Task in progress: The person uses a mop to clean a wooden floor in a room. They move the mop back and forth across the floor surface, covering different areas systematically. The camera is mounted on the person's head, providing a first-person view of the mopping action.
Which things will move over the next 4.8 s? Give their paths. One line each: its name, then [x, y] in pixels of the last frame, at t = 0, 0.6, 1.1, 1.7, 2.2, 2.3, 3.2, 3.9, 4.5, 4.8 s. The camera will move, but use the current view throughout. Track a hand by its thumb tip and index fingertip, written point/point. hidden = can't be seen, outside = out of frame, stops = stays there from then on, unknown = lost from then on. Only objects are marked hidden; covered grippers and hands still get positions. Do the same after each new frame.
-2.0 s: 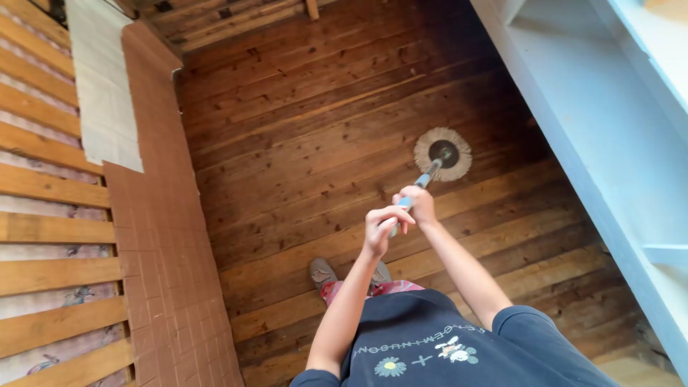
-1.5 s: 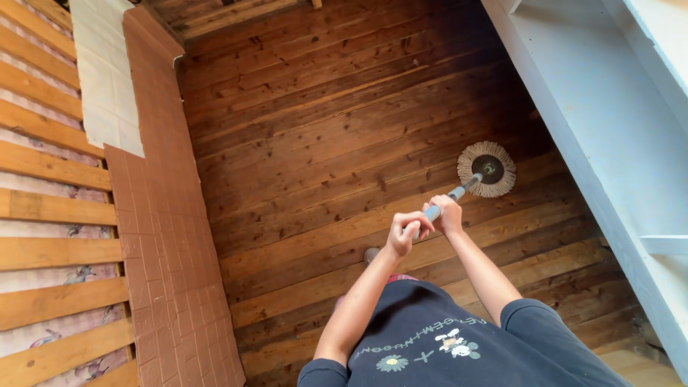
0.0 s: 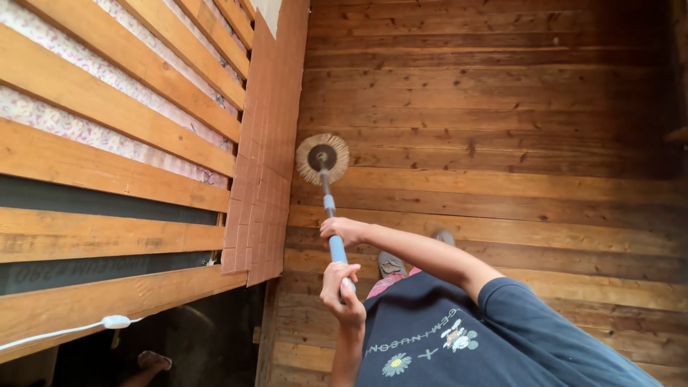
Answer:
spin mop with blue-grey handle: [325, 177] [396, 216] [562, 252] [648, 272] [652, 323] [638, 324] [370, 272] [318, 317] [447, 374] outside
left hand: [351, 281]/[361, 269] [400, 344]/[406, 341] [552, 355]/[543, 367] [601, 327]/[598, 338] [577, 350]/[579, 363] [559, 350]/[561, 364] outside outside outside outside
right hand: [330, 248]/[334, 243] [363, 282]/[367, 277] [474, 274]/[484, 278] [544, 273]/[549, 267] [547, 297]/[552, 306] [532, 298]/[537, 306] [347, 324]/[356, 323] [328, 374]/[329, 372] outside [425, 383]/[432, 382]

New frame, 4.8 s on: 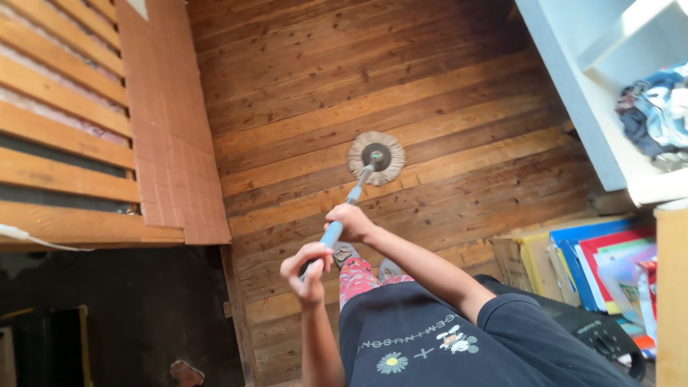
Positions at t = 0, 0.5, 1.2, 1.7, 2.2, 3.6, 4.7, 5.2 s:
spin mop with blue-grey handle: [369, 170] [466, 147] [505, 145] [464, 173] [347, 221] [346, 134] [213, 238] [178, 286]
left hand: [324, 262]/[335, 255] [415, 195]/[425, 195] [476, 196]/[488, 196] [398, 236]/[408, 240] [256, 329]/[271, 329] [302, 225]/[312, 229] [60, 311]/[84, 314] [1, 362]/[17, 356]
right hand: [328, 230]/[333, 225] [409, 188]/[409, 179] [463, 172]/[462, 172] [404, 203]/[410, 207] [305, 260]/[312, 263] [323, 196]/[329, 184] [190, 263]/[187, 258] [148, 296]/[141, 288]

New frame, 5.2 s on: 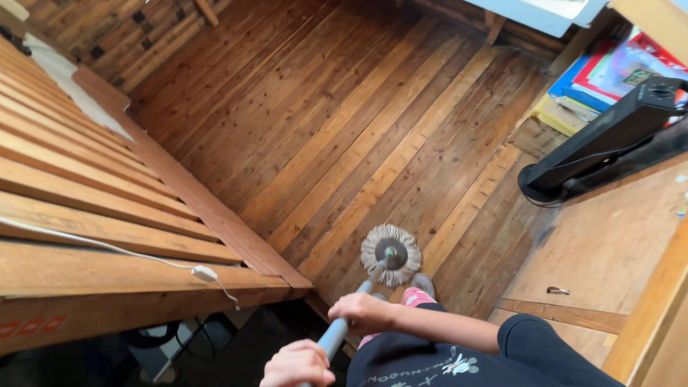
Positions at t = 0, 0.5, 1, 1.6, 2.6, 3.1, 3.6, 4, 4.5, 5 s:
spin mop with blue-grey handle: [382, 266] [396, 219] [441, 132] [448, 125] [405, 233] [436, 180] [487, 118] [489, 122] [439, 194] [408, 211]
left hand: [326, 381]/[327, 380] [354, 315]/[350, 318] [420, 216]/[427, 193] [424, 217]/[434, 203] [298, 310]/[298, 313] [353, 255]/[349, 258] [450, 208]/[452, 193] [442, 209]/[446, 200] [390, 266]/[393, 260] [365, 321]/[369, 308]
right hand: [343, 328]/[335, 320] [362, 269]/[354, 260] [413, 192]/[408, 183] [421, 196]/[415, 182] [336, 286]/[333, 275] [377, 239]/[372, 228] [441, 198]/[440, 171] [441, 193]/[440, 173] [384, 252]/[384, 245] [366, 276]/[361, 268]

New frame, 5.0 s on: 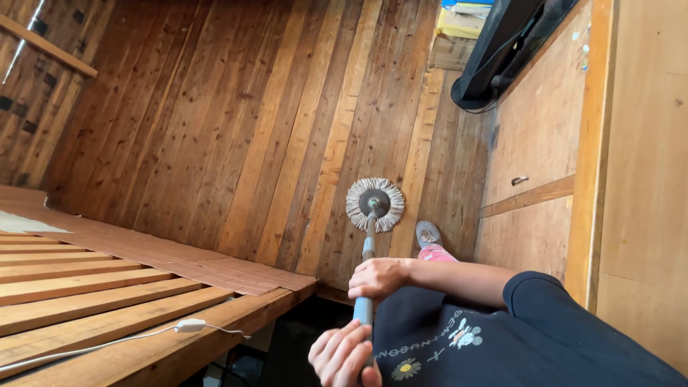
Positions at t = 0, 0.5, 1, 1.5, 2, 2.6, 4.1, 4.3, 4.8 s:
spin mop with blue-grey handle: [372, 218] [368, 137] [388, 49] [394, 47] [379, 104] [345, 144] [293, 19] [290, 12] [284, 10]
left hand: [370, 362]/[371, 342] [376, 234]/[367, 240] [391, 150]/[376, 136] [398, 132]/[383, 123] [361, 165]/[340, 165] [386, 229]/[378, 239] [316, 55]/[316, 62] [315, 42]/[315, 49] [308, 23]/[311, 32]
right hand: [362, 301]/[353, 295] [364, 219]/[357, 211] [387, 141]/[378, 126] [394, 128]/[384, 108] [357, 196]/[351, 187] [363, 241]/[354, 233] [318, 100]/[314, 91] [314, 85]/[311, 76] [308, 77]/[306, 76]

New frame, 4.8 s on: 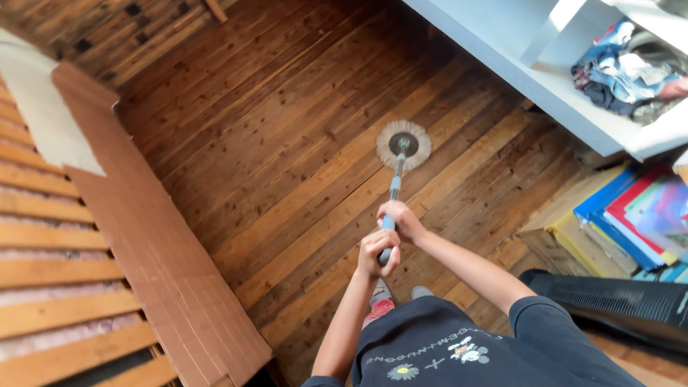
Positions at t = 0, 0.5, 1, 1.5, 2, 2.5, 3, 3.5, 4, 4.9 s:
spin mop with blue-grey handle: [401, 159] [346, 256] [320, 270] [282, 206] [253, 140] [248, 131] [277, 160] [298, 168] [295, 124] [281, 63]
left hand: [397, 248]/[395, 251] [401, 354]/[398, 355] [414, 381]/[411, 386] [364, 278]/[365, 285] [325, 192]/[313, 181] [316, 187]/[310, 178] [318, 207]/[317, 204] [355, 212]/[350, 215] [354, 162]/[349, 170] [328, 115]/[316, 107]
right hand: [376, 222]/[376, 217] [360, 319]/[356, 312] [372, 338]/[358, 334] [330, 269]/[329, 263] [304, 206]/[297, 195] [295, 202]/[293, 189] [314, 224]/[309, 215] [331, 225]/[324, 218] [325, 184]/[328, 175] [311, 134]/[308, 123]

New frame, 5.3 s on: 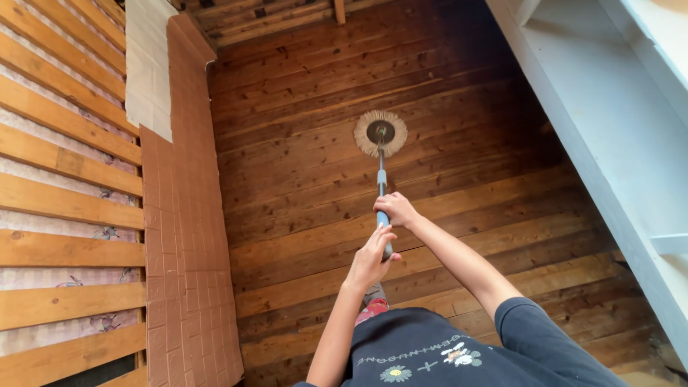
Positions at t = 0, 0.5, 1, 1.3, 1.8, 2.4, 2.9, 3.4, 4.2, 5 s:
spin mop with blue-grey handle: [382, 149] [393, 240] [452, 272] [498, 230] [508, 197] [329, 200] [256, 210] [296, 210] [446, 152] [416, 153]
left hand: [402, 257]/[395, 238] [381, 358]/[362, 314] [384, 326]/[388, 295] [431, 263]/[429, 241] [447, 232]/[446, 213] [351, 290]/[332, 268] [257, 300]/[263, 308] [232, 316]/[238, 317] [396, 208]/[400, 206] [391, 212]/[390, 216]
right hand: [377, 224]/[377, 210] [362, 284]/[364, 278] [386, 282]/[396, 273] [428, 249]/[429, 235] [445, 223]/[445, 212] [320, 262]/[325, 254] [261, 287]/[260, 279] [267, 285]/[274, 274] [401, 198]/[398, 190] [382, 199]/[381, 194]

